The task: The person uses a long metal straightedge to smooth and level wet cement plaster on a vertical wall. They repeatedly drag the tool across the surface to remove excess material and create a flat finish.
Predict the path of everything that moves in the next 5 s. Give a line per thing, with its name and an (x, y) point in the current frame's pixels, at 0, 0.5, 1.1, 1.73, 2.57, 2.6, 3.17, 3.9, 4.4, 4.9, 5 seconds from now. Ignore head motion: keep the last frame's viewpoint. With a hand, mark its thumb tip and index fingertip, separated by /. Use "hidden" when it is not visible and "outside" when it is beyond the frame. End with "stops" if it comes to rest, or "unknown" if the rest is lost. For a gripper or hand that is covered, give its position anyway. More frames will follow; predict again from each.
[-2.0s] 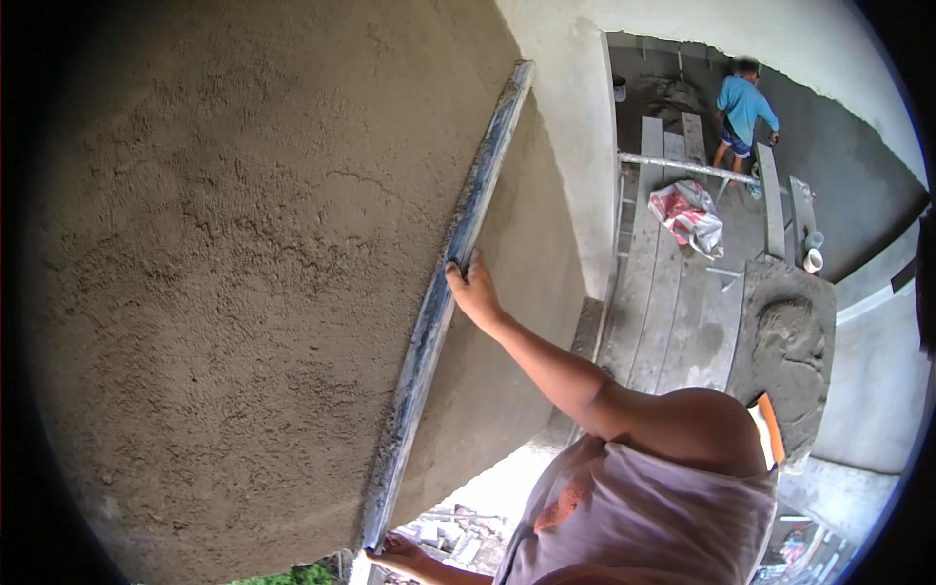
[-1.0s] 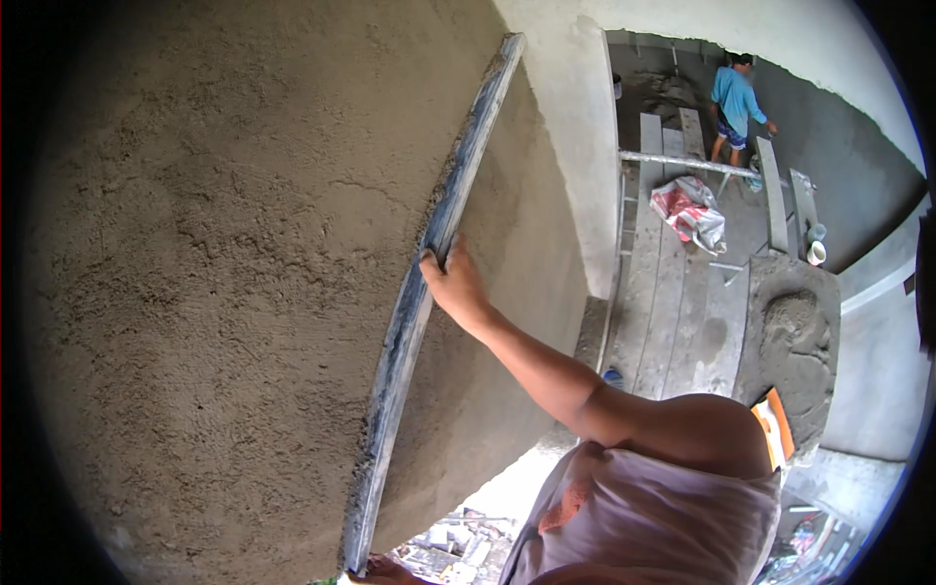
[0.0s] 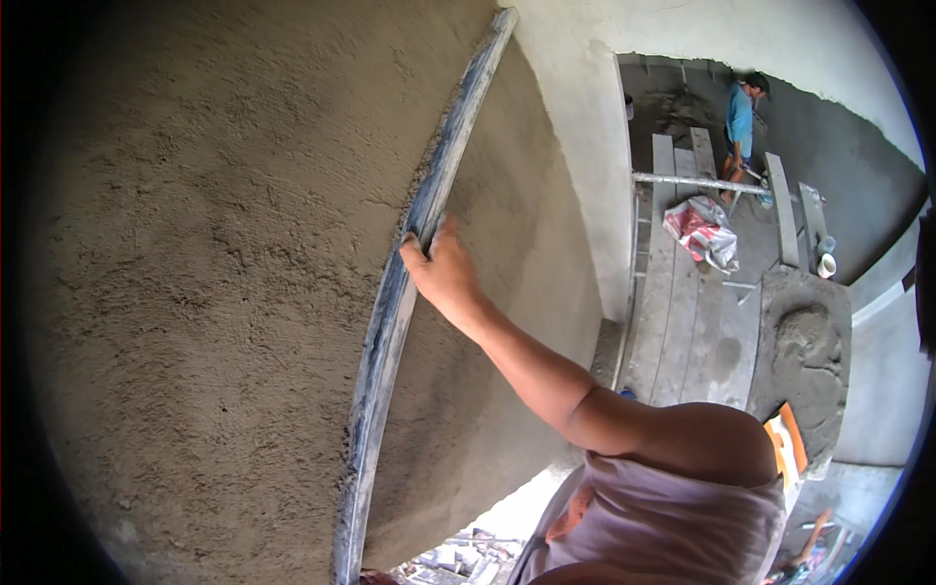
long metal straightedge: (396, 292) (373, 277) (317, 244) (209, 237) (474, 339) (481, 345) (537, 451) (519, 546) (548, 534) (565, 508) (519, 538)
left hand: (339, 582)/(347, 576) (334, 581)/(339, 576) (325, 576)/(330, 568) (294, 569)/(295, 547) outside outside outside (484, 556)/(484, 565) (513, 556)/(499, 558) (534, 530)/(509, 525) (538, 531)/(512, 530)
right hand: (409, 240)/(450, 218) (385, 222)/(430, 200) (329, 159)/(382, 127) (237, 41)/(306, 2) (469, 347)/(482, 309) (479, 352)/(493, 317) (555, 404)/(576, 385) (640, 409)/(659, 381) (697, 406)/(705, 387) (691, 407)/(698, 391) (703, 411)/(709, 394)

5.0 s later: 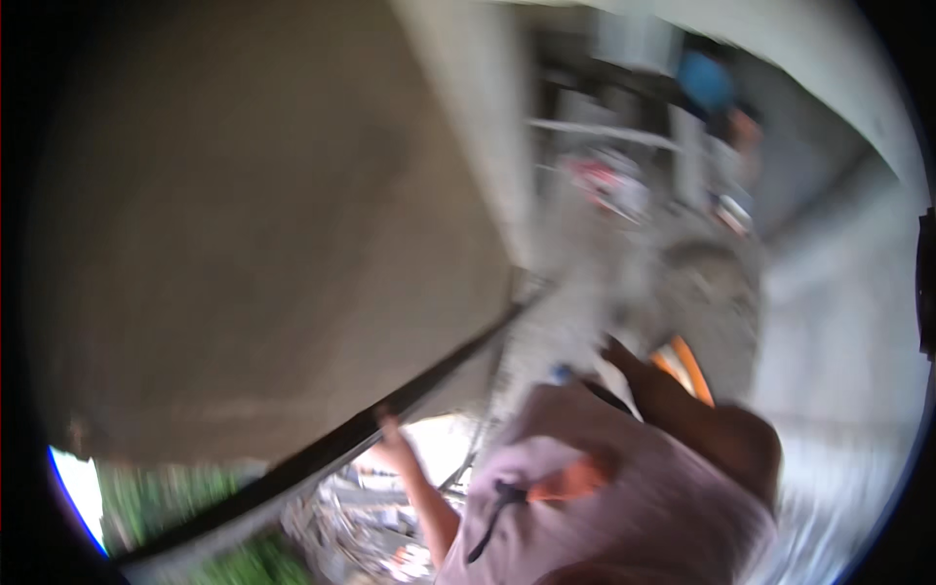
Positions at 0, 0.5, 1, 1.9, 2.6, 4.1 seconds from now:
long metal straightedge: (373, 420) (258, 491) (260, 450) (493, 371) (527, 316) (577, 90)
left hand: (389, 413)/(369, 413) (392, 401)/(387, 404) (395, 391)/(390, 397) (417, 383)/(405, 379) (517, 336)/(508, 324) (574, 260)/(548, 234)
right hand: (590, 339)/(599, 325) (564, 309)/(571, 297) (504, 331)/(496, 307) (507, 378)/(503, 364) (567, 314)/(570, 298) (624, 212)/(634, 199)

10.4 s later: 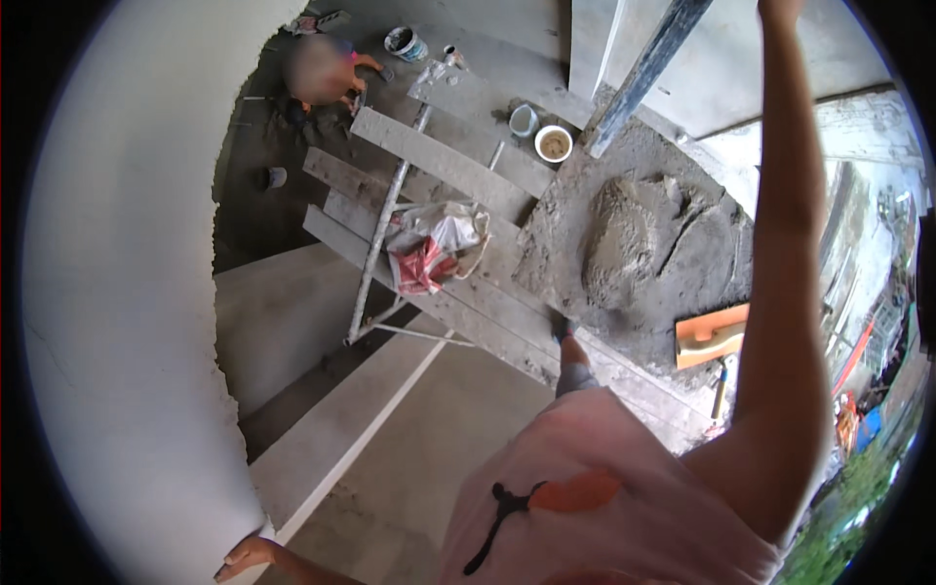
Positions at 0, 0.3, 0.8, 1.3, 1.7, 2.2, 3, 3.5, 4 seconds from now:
translucent plastic cup: (522, 121) (522, 121) (522, 121) (522, 121) (522, 121) (505, 132) (677, 263) (704, 246) (699, 255)
left hand: (212, 554)/(195, 575) (219, 547)/(201, 569) (436, 356)/(422, 334) (517, 210)/(553, 220) (510, 134)/(500, 149) (486, 140)/(488, 149) (651, 254)/(647, 245) (685, 233)/(679, 222) (683, 237)/(677, 225)

